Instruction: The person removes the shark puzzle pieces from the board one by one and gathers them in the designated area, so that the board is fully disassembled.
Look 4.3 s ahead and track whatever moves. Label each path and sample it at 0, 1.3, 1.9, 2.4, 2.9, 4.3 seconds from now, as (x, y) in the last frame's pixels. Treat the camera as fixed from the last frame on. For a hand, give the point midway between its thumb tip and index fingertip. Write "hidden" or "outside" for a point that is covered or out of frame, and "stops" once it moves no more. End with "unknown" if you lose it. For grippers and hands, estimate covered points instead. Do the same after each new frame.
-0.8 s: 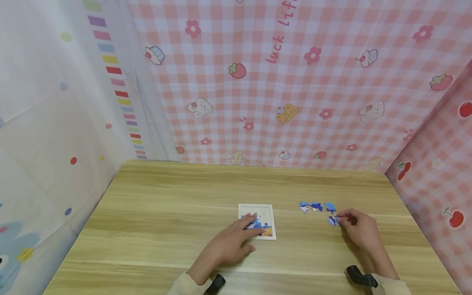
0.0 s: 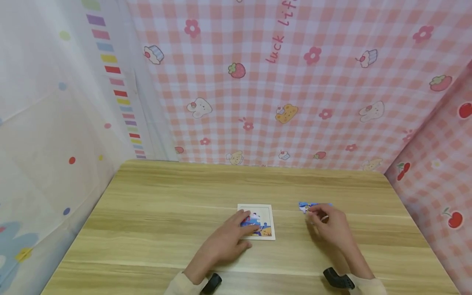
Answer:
white and light blue puzzle piece: (255, 220) (254, 221) (254, 221) (255, 221) (256, 219) (295, 214)
right hand: (305, 210) (256, 217) (256, 218) (256, 217) (257, 218) (294, 209)

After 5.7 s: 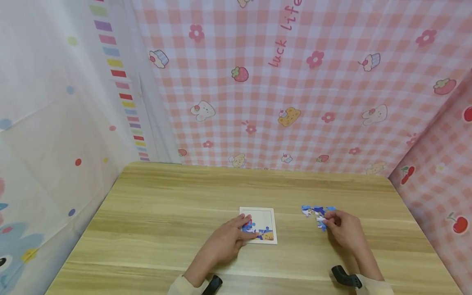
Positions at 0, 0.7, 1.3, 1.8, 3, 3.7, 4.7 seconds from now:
left hand: (251, 233) (251, 233) (248, 224) (244, 217) stops
right hand: (319, 217) (318, 215) (302, 214) (281, 218) (249, 220) (250, 220) (255, 219)

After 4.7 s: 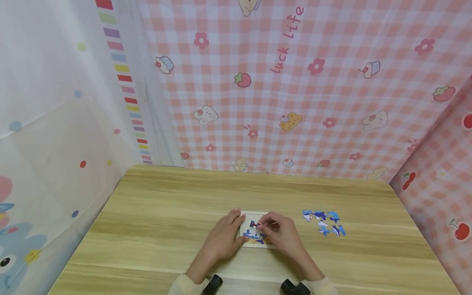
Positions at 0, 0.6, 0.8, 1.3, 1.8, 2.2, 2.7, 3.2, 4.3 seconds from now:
blue and red puzzle piece: (255, 225) (272, 223) (279, 223) (294, 223) (305, 223) (309, 225) (310, 226) (311, 227) hidden
right hand: (257, 222) (274, 221) (280, 220) (295, 219) (305, 219) (308, 220) (307, 220) (307, 220) (280, 226)

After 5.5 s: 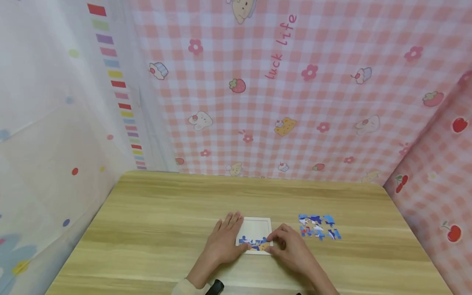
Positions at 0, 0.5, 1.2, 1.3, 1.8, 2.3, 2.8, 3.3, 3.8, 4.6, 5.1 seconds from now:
orange and blue puzzle corner piece: (265, 245) (265, 245) (266, 244) (266, 244) (271, 241) (287, 239) (303, 241) (318, 243) (333, 243) (340, 248) (340, 249)
right hand: (264, 241) (264, 240) (265, 240) (264, 240) (271, 235) (286, 234) (301, 234) (316, 234) (329, 234) (336, 240) (331, 235)

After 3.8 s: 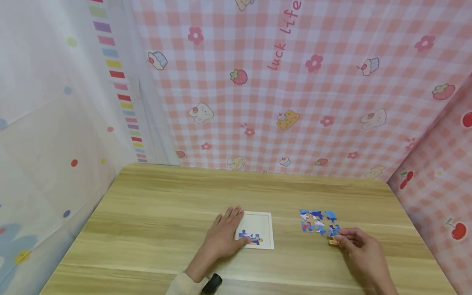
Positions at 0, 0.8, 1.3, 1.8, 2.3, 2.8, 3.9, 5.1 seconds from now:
orange and blue puzzle corner piece: (334, 239) (341, 244) stops
right hand: (330, 230) (337, 236) (332, 231) (307, 228) (284, 226) (261, 228) (251, 235) (254, 235)

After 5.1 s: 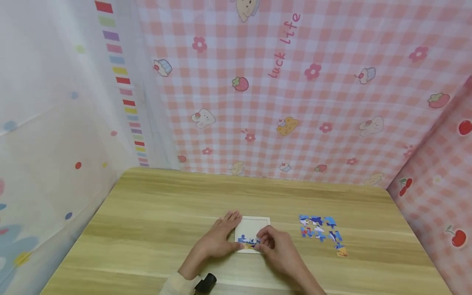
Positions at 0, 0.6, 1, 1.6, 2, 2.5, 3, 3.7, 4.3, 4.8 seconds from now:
blue, white and sandy puzzle piece: (254, 243) (262, 243) (275, 243) (297, 243) (312, 245) (324, 249) (323, 247) (323, 247) hidden hidden
right hand: (253, 239) (263, 240) (276, 241) (296, 241) (312, 243) (324, 241) (321, 238) (321, 238) (304, 231) (284, 227)

